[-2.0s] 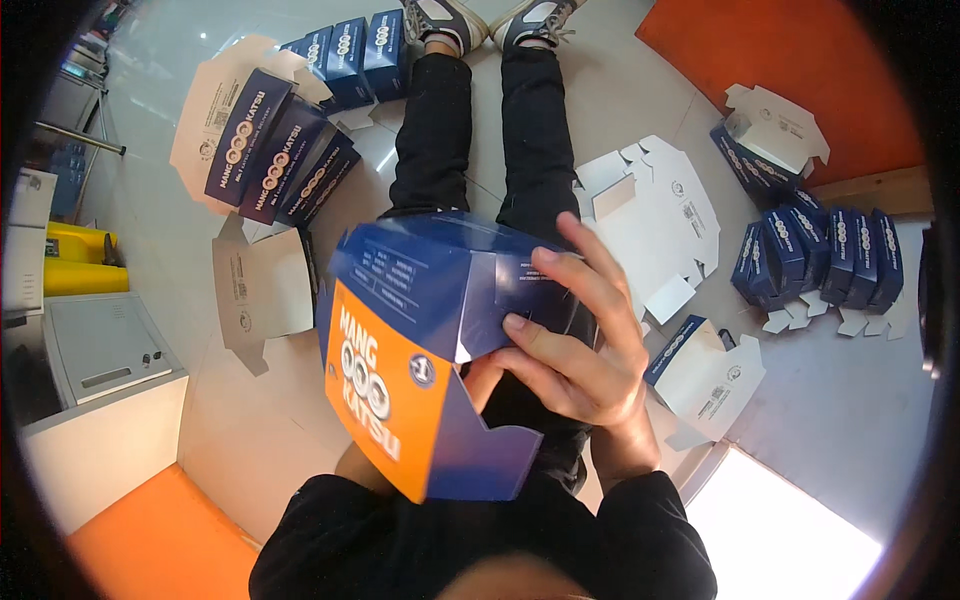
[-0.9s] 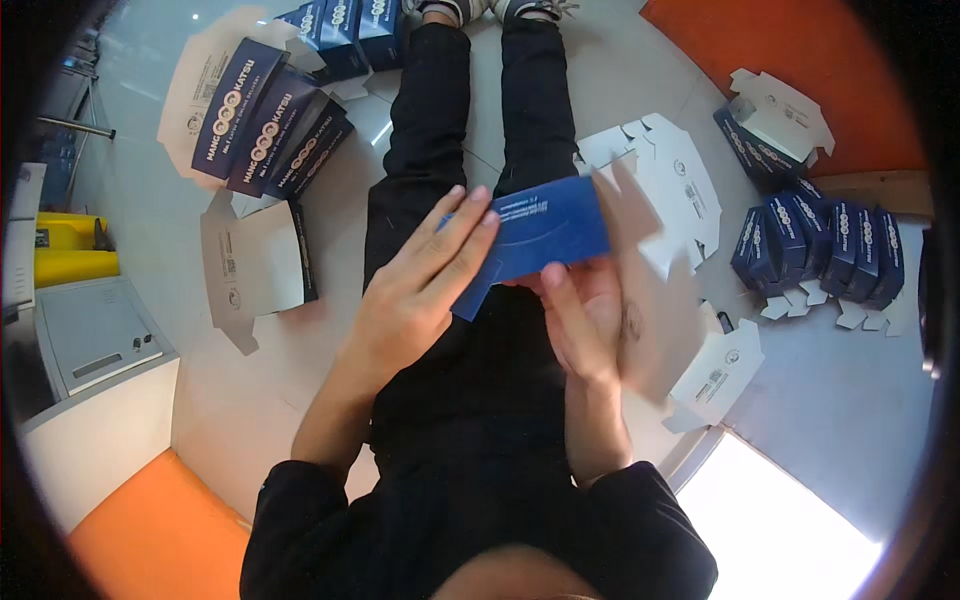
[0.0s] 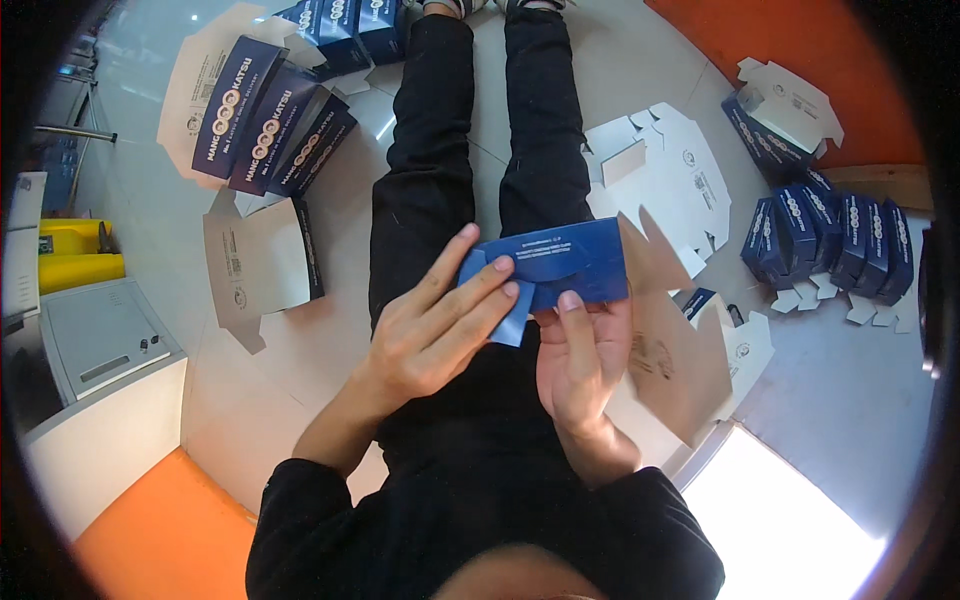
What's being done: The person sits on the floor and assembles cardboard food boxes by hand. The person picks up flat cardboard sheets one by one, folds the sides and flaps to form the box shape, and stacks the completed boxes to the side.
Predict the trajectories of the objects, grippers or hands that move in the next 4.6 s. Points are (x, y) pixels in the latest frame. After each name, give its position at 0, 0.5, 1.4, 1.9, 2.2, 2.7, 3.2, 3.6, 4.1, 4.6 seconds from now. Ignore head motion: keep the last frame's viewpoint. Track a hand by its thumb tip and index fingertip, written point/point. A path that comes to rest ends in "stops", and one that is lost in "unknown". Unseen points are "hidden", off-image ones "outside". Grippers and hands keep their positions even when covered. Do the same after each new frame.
blue and orange cardboard food box: (600, 292) (613, 299) (599, 318) (632, 299) (614, 299) (610, 293) (581, 291) (216, 257) (242, 306) (252, 267)
blue and orange cardboard food box: (663, 180) (663, 180) (663, 180) (663, 180) (663, 180) (663, 180) (663, 180) (663, 180) (663, 180) (654, 204)
left hand: (498, 322)/(507, 281) (527, 342)/(532, 301) (533, 354)/(535, 308) (568, 319)/(594, 254) (563, 314)/(598, 243) (553, 314)/(590, 247) (537, 302)/(554, 226) (247, 316)/(246, 302) (259, 345)/(260, 330) (243, 343)/(245, 338)
right hand: (572, 291)/(591, 257) (595, 321)/(611, 273) (575, 339)/(578, 295) (645, 327)/(672, 292) (686, 339)/(683, 285) (626, 316)/(638, 300) (582, 348)/(595, 311) (653, 259)/(665, 243) (628, 277)/(641, 251) (660, 260)/(660, 252)

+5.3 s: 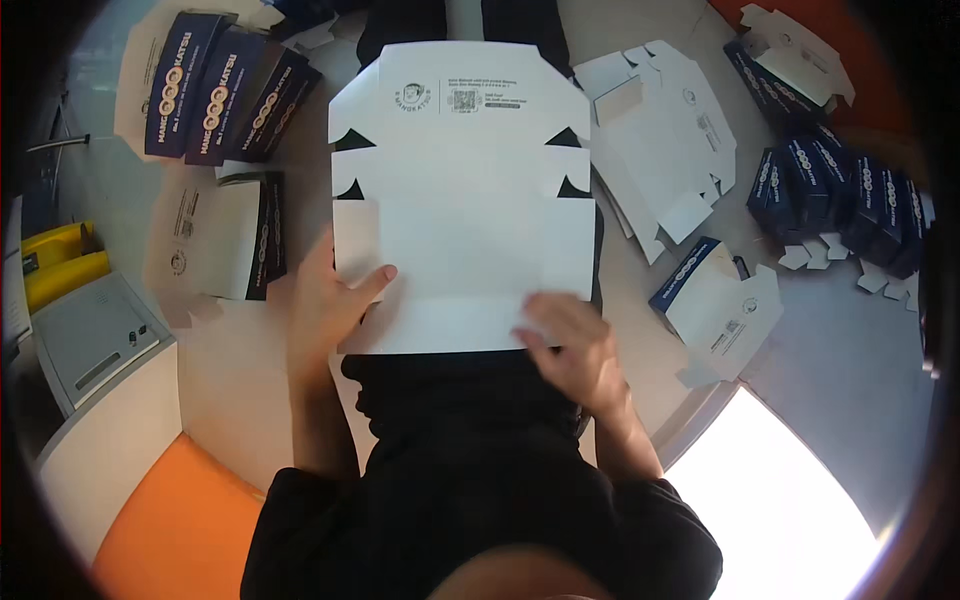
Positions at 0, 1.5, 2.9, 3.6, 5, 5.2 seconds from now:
blue and orange cardboard food box: (462, 202) (393, 133) (318, 191) (293, 243) (365, 220) (358, 225)
left hand: (388, 266)/(368, 224) (474, 168)/(512, 169) (443, 283)/(485, 253) (463, 303)/(475, 235) (519, 259)/(511, 184) (503, 272)/(496, 191)
right hand: (534, 321)/(540, 297) (561, 299)/(561, 276) (523, 300)/(499, 278) (507, 291)/(505, 266) (477, 256)/(471, 240) (474, 291)/(494, 228)

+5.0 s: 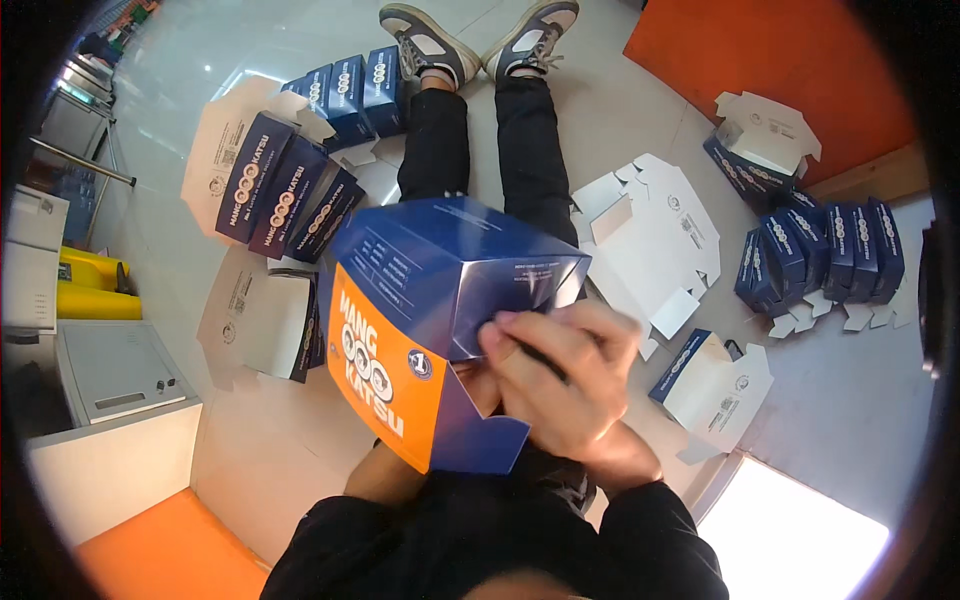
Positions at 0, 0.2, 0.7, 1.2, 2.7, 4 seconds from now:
blue and orange cardboard food box: (442, 322) (441, 325) (462, 326) (532, 246) (569, 324) (580, 310)
left hand: (529, 357)/(522, 302) (517, 367)/(512, 307) (507, 378)/(500, 313) (426, 288)/(415, 233) (505, 374)/(516, 336) (541, 330)/(571, 269)
right hand: (499, 351)/(497, 339) (498, 374)/(511, 331) (566, 308)/(586, 273) (541, 341)/(552, 324) (564, 333)/(565, 305) (607, 326)/(614, 313)

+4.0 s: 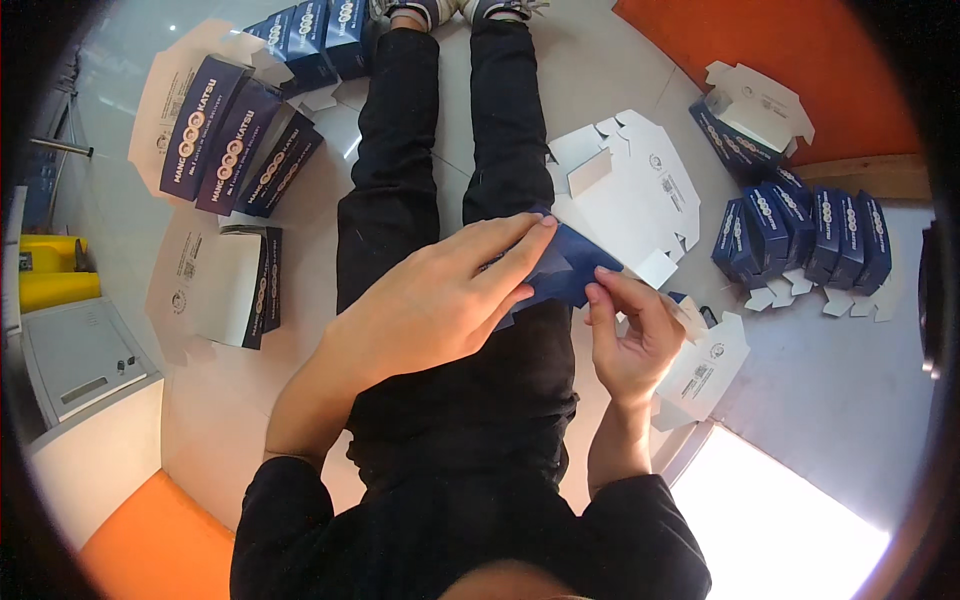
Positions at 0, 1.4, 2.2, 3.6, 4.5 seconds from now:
blue and orange cardboard food box: (567, 270) (187, 314) (189, 306) (194, 275) (194, 275)
blue and orange cardboard food box: (630, 192) (630, 192) (667, 189) (455, 224) (436, 226)
left hand: (519, 290)/(559, 222) (187, 381)/(181, 376) (180, 366)/(189, 353) (536, 270)/(494, 219) (502, 287)/(509, 274)
right hand: (591, 287)/(600, 274) (592, 268)/(605, 248) (686, 266)/(686, 254) (535, 315)/(563, 271) (525, 360)/(521, 341)

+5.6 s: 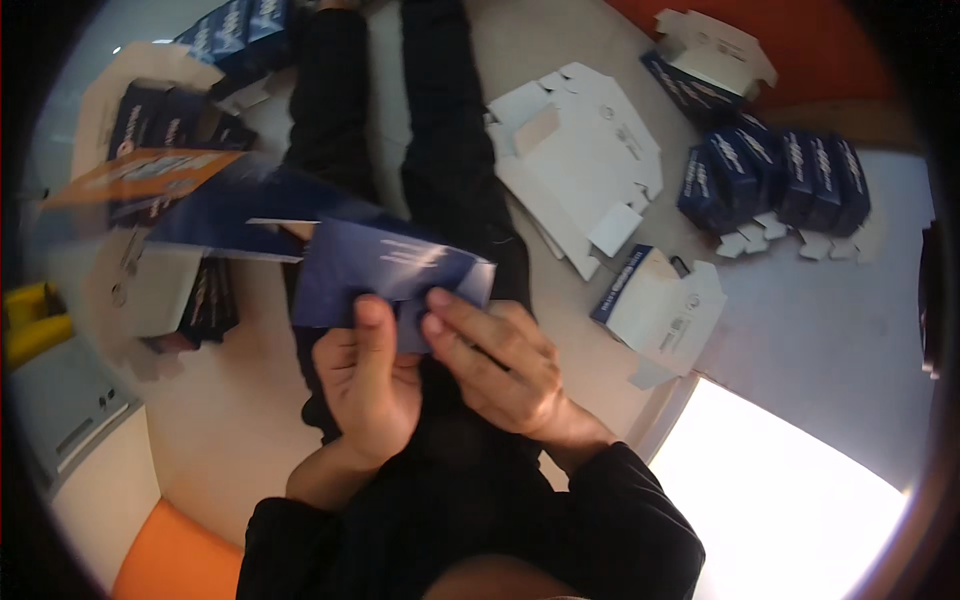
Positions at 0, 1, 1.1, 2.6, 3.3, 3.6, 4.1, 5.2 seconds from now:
blue and orange cardboard food box: (322, 240) (264, 287) (264, 286) (176, 311) (246, 318) (263, 289) (277, 331) (476, 207)
left hand: (361, 324)/(396, 289) (269, 398)/(293, 281) (266, 387)/(294, 279) (380, 284)/(307, 204) (361, 277)/(313, 204) (361, 273)/(335, 193) (376, 255)/(323, 154) (344, 269)/(362, 205)
right hand: (457, 346)/(436, 321) (463, 370)/(430, 370) (467, 367)/(426, 366) (323, 355)/(277, 346) (351, 283)/(317, 270) (352, 297)/(341, 271) (353, 325)/(356, 269) (431, 192)/(431, 166)

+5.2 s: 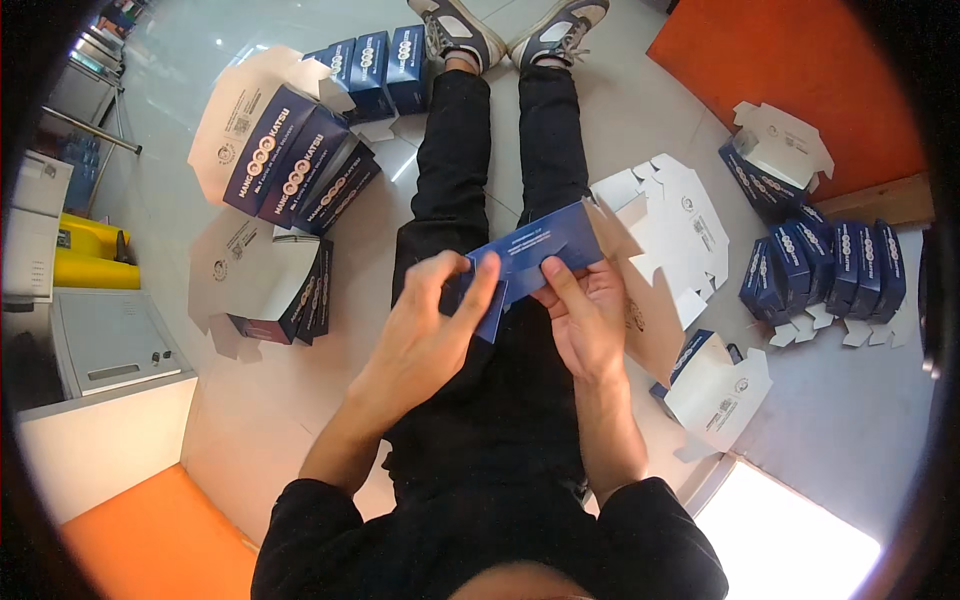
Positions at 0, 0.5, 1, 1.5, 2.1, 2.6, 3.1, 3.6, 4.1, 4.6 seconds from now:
blue and orange cardboard food box: (585, 277) (604, 284) (603, 309) (622, 308) (592, 292) (580, 292) (174, 134) (249, 120) (221, 123) (245, 122)
flat cardboard box sheet: (672, 225) (672, 225) (672, 225) (672, 225) (672, 225) (672, 225) (672, 225) (672, 225) (704, 247) (686, 253)
left hand: (465, 307)/(500, 259) (481, 312)/(507, 286) (508, 328)/(527, 295) (574, 320)/(604, 260) (544, 299)/(563, 247) (549, 308)/(555, 255) (155, 175)/(150, 170) (207, 137)/(209, 135) (189, 121)/(180, 123) (179, 107)/(160, 98)
right hand: (552, 260)/(553, 238) (579, 274)/(560, 257) (592, 311)/(585, 291) (612, 320)/(636, 292) (601, 317)/(606, 305) (575, 338)/(582, 321) (654, 287)/(658, 272) (624, 317)/(645, 283) (663, 293)/(664, 289) (679, 288)/(678, 292)

